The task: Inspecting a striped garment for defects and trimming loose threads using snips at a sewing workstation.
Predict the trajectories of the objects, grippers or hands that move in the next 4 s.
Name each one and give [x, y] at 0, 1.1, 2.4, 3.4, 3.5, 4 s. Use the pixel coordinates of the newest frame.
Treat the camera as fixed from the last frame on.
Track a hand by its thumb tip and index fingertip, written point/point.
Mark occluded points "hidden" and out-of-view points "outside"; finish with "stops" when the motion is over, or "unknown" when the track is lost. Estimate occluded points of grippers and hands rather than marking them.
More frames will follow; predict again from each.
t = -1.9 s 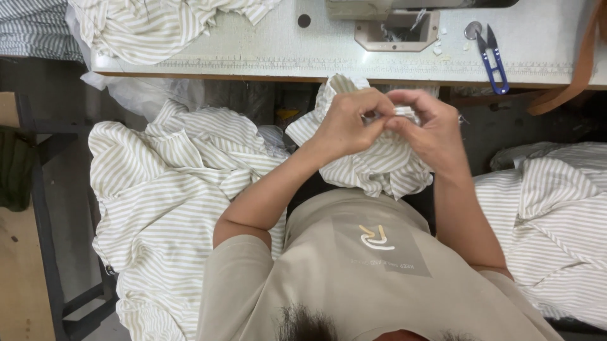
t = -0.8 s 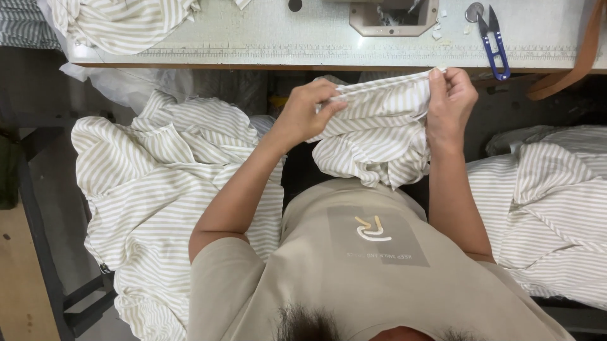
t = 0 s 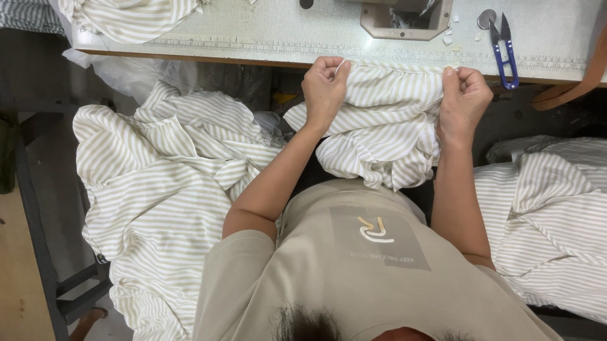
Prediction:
beige and white striped garment: [381, 125] [378, 125] [380, 137] [378, 140] [377, 139] [365, 143]
blue thread snips: [504, 54] [504, 54] [504, 54] [502, 51] [505, 49] [410, 102]
left hand: [348, 63]/[344, 64] [340, 70]/[338, 72] [378, 87]/[380, 86] [385, 93]/[386, 90] [385, 95]/[386, 89] [393, 86]/[389, 89]
right hand: [449, 68]/[448, 79] [443, 74]/[443, 82] [385, 150]/[384, 147] [496, 56]/[511, 53] [502, 56]/[506, 58] [408, 108]/[404, 112]

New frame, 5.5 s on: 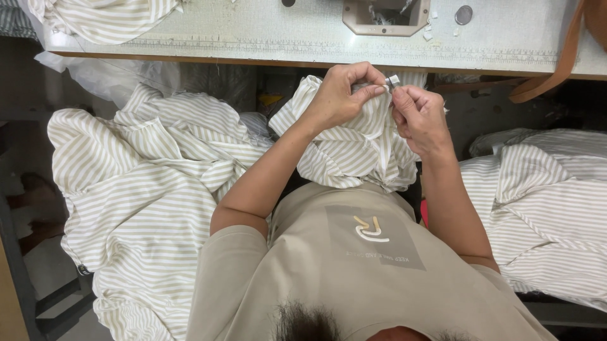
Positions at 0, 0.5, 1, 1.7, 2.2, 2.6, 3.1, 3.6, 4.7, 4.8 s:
beige and white striped garment: [356, 140] [363, 131] [362, 139] [368, 143] [364, 141] [373, 144] [371, 117] [360, 138] [374, 126] [376, 126]
blue thread snips: [394, 90] [495, 36] stops
left hand: [385, 89]/[383, 88] [373, 82]/[372, 81] [360, 112]/[363, 107] [368, 84]/[366, 77] [337, 124]/[330, 115] [413, 113]/[402, 109] [399, 22]/[395, 28] [394, 83]/[394, 84] [346, 109]/[346, 95] [346, 105]/[345, 94]
right hand: [395, 90]/[398, 113] [480, 28]/[496, 35] [358, 111]/[361, 109] [345, 201]/[349, 204] [338, 183]/[342, 186] [345, 184]/[351, 188] [346, 170]/[348, 173] [405, 91]/[407, 92] [447, 70]/[448, 75] [451, 69]/[452, 73]

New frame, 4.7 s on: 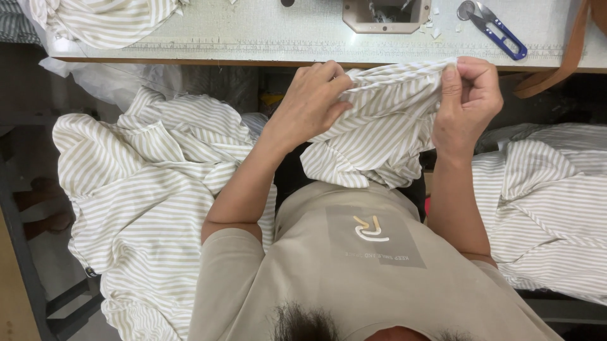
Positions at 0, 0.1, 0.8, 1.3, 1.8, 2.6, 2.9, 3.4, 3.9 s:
beige and white striped garment: [377, 125] [379, 125] [374, 124] [376, 119] [375, 118] [369, 117] [359, 118] [357, 126] [359, 128]
left hand: [348, 108]/[348, 93] [349, 103]/[347, 93] [357, 98]/[345, 94] [353, 77]/[348, 77] [348, 69]/[341, 69] [328, 59]/[300, 36] [313, 65]/[290, 51] [393, 74]/[396, 50] [391, 65]/[390, 54]
right hand: [451, 66]/[452, 71] [455, 65]/[457, 70] [462, 64]/[464, 69] [468, 61]/[470, 70] [467, 58]/[469, 65] [447, 59]/[450, 69] [430, 61]/[435, 73] [412, 61]/[416, 68] [402, 58]/[406, 61]

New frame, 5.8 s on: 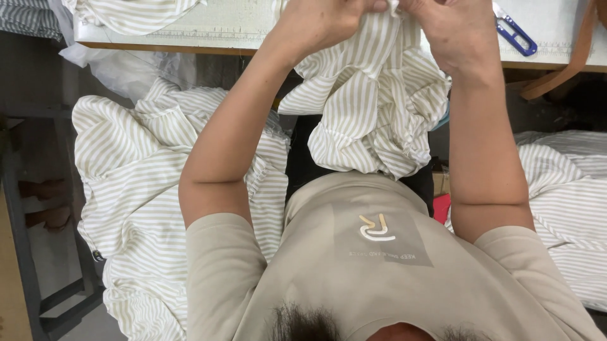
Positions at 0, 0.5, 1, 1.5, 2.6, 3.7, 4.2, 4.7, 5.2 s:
beige and white striped garment: [370, 95] [363, 105] [361, 109] [367, 107] [363, 106] [363, 114] [369, 105] [364, 104] [357, 118]
blue thread snips: [510, 29] [510, 29] [510, 29] [510, 29] [510, 29] [510, 29] [510, 27] [481, 59] [419, 68]
left hand: [378, 4]/[380, 13] [381, 12]/[375, 5] [383, 13]/[378, 17] [389, 17]/outside [387, 28]/[392, 6] [399, 38]/[402, 34] [386, 34]/[384, 38] [380, 35]/[379, 30] [390, 56]/[392, 55]
right hand: outside outside/[387, 3] outside [399, 2]/outside [416, 21]/[411, 18] [404, 34]/[407, 34] [501, 26]/[516, 17] [489, 62]/[479, 61] [406, 73]/[412, 74]

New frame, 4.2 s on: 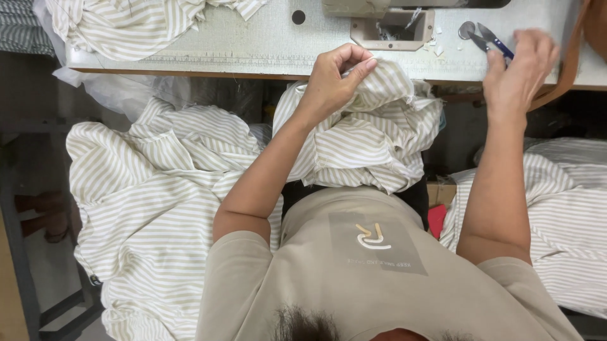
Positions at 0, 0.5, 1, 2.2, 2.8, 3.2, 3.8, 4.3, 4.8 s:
beige and white striped garment: [360, 131] [356, 129] [349, 143] stops
blue thread snips: [499, 48] [471, 80] [409, 96] [406, 102] [398, 103] [412, 98] [395, 98] stops
left hand: [376, 63]/[374, 66] [370, 63]/[369, 58] [381, 83]/[382, 83] [381, 92]/[381, 94] [382, 97]/[384, 97] [381, 95]/[382, 94] [381, 95]/[370, 81] [386, 99]/[371, 81] [389, 102]/[376, 82]
right hand: [491, 46]/[505, 38] [479, 83]/[469, 82] [397, 99]/[403, 99] [406, 108]/[404, 123] [393, 109]/[398, 118] [409, 95]/[408, 113] [394, 105]/[401, 119] [396, 106]/[401, 125] [399, 104]/[405, 125]

